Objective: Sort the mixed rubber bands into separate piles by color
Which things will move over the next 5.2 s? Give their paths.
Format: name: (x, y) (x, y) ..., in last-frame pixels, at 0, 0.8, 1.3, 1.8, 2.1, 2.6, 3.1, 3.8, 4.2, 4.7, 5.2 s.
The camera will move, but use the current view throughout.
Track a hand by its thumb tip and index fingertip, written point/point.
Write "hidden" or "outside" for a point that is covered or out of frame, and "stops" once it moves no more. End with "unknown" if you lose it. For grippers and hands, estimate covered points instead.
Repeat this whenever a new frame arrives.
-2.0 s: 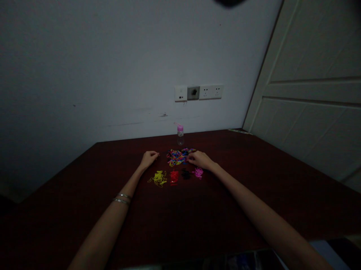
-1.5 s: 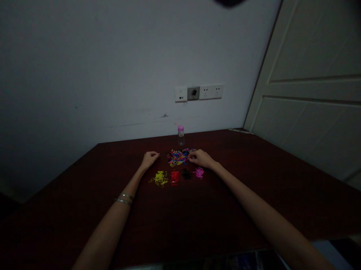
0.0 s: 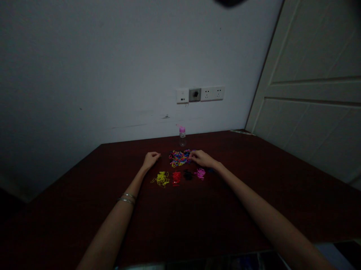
red rubber band: (190, 158) (192, 138) (183, 162) (177, 174) hidden hidden hidden hidden hidden hidden hidden
left hand: (160, 155)/(161, 157) (160, 154)/(160, 157) (160, 154)/(160, 157) (160, 154)/(160, 156) (160, 154)/(160, 156) (161, 154)/(161, 157) (161, 156)/(161, 157) (157, 153)/(157, 155) (161, 156)/(161, 157) (169, 158)/(168, 158) (167, 158)/(168, 158)
right hand: (190, 158)/(190, 159) (193, 136)/(193, 139) (185, 160)/(184, 162) (180, 174)/(178, 175) (185, 167)/(183, 168) (211, 147)/(211, 148) (223, 147)/(223, 148) stops

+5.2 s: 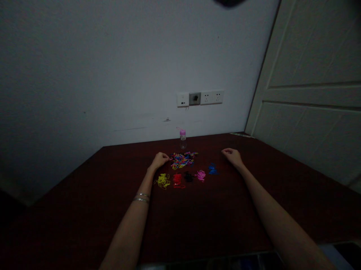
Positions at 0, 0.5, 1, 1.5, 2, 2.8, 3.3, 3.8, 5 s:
pink rubber band: hidden hidden hidden hidden (171, 160) (173, 151) (181, 157) (185, 159) (186, 154)
left hand: (168, 160)/(170, 161) (171, 161)/(170, 161) (169, 160)/(170, 161) (171, 161)/(170, 161) (170, 161)/(171, 162) (170, 150)/(171, 151) (177, 156)/(178, 157) (183, 159)/(185, 160) (184, 154)/(185, 156)
right hand: (223, 152)/(222, 152) (223, 152)/(222, 153) (223, 151)/(222, 153) (223, 152)/(222, 153) (223, 152)/(222, 153) (223, 151)/(222, 153) (187, 162)/(186, 155) (186, 160)/(184, 160) (216, 152)/(212, 150)

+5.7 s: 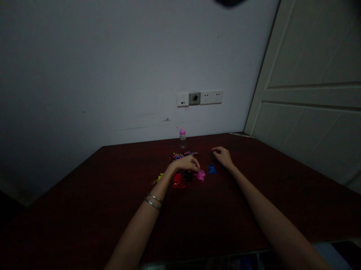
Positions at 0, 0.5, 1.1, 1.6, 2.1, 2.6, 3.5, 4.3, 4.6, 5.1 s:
black rubber band: hidden hidden (198, 159) (195, 147) (191, 170) (191, 176) hidden hidden hidden hidden
black rubber band: hidden hidden hidden hidden hidden hidden hidden (171, 156) (174, 149) (182, 159)
left hand: (198, 171)/(199, 172) (173, 152)/(174, 152) (160, 153)/(161, 155) (160, 154)/(161, 156) (159, 154)/(160, 155) (159, 155)/(160, 156) (169, 164)/(170, 166) (170, 155)/(170, 156) (172, 148)/(173, 148) (179, 159)/(182, 160)
right hand: (215, 152)/(211, 150) (200, 159)/(199, 159) (200, 160)/(199, 161) (200, 148)/(198, 149) (194, 169)/(192, 170) (194, 175)/(191, 176) (209, 158)/(207, 159) stops

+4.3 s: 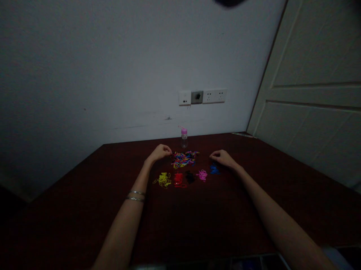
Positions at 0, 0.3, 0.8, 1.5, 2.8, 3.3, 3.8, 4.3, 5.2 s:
black rubber band: (172, 155) (175, 148) (183, 158) (188, 172) hidden hidden hidden hidden hidden
blue rubber band: hidden hidden hidden hidden hidden (195, 158) (198, 150) (201, 145) hidden
left hand: (171, 154)/(171, 155) (173, 147)/(174, 147) (180, 158)/(183, 159) (185, 169)/(187, 171) (168, 153)/(166, 157) stops
right hand: (211, 157)/(210, 158) (212, 157)/(210, 159) (211, 157)/(210, 159) (207, 158)/(205, 159) (195, 162)/(194, 163) (196, 163)/(196, 164) (202, 149)/(201, 151) (205, 146)/(203, 147) (217, 153)/(216, 155)

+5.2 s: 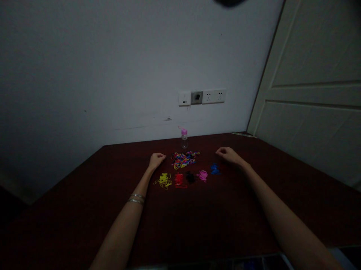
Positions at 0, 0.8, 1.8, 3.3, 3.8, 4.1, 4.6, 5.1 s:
red rubber band: hidden hidden (173, 158) (174, 151) (187, 144) (179, 167) (179, 175) hidden
left hand: (166, 156)/(166, 158) (169, 160)/(170, 159) (172, 159)/(171, 159) (173, 150)/(174, 151) (184, 144)/(185, 146) (178, 165)/(179, 166) (178, 176)/(178, 174) (169, 155)/(170, 157)

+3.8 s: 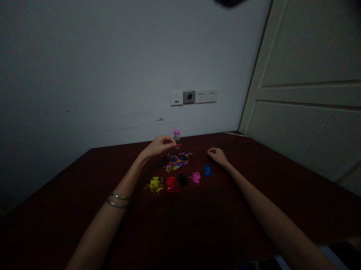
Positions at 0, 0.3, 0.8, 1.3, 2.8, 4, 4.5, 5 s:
red rubber band: (179, 145) (171, 170) (170, 179) hidden hidden hidden hidden hidden
pink rubber band: hidden hidden hidden hidden hidden (194, 162) (197, 172) (198, 173)
left hand: (175, 145)/(177, 147) (169, 167)/(170, 168) (170, 179)/(170, 178) (161, 156)/(162, 159) (154, 157)/(155, 158) stops
right hand: (208, 152)/(207, 154) (208, 152)/(208, 154) (209, 152)/(208, 154) (205, 153)/(204, 153) (187, 164)/(187, 165) (197, 162)/(195, 164) (201, 172)/(199, 174) (200, 171)/(200, 171)

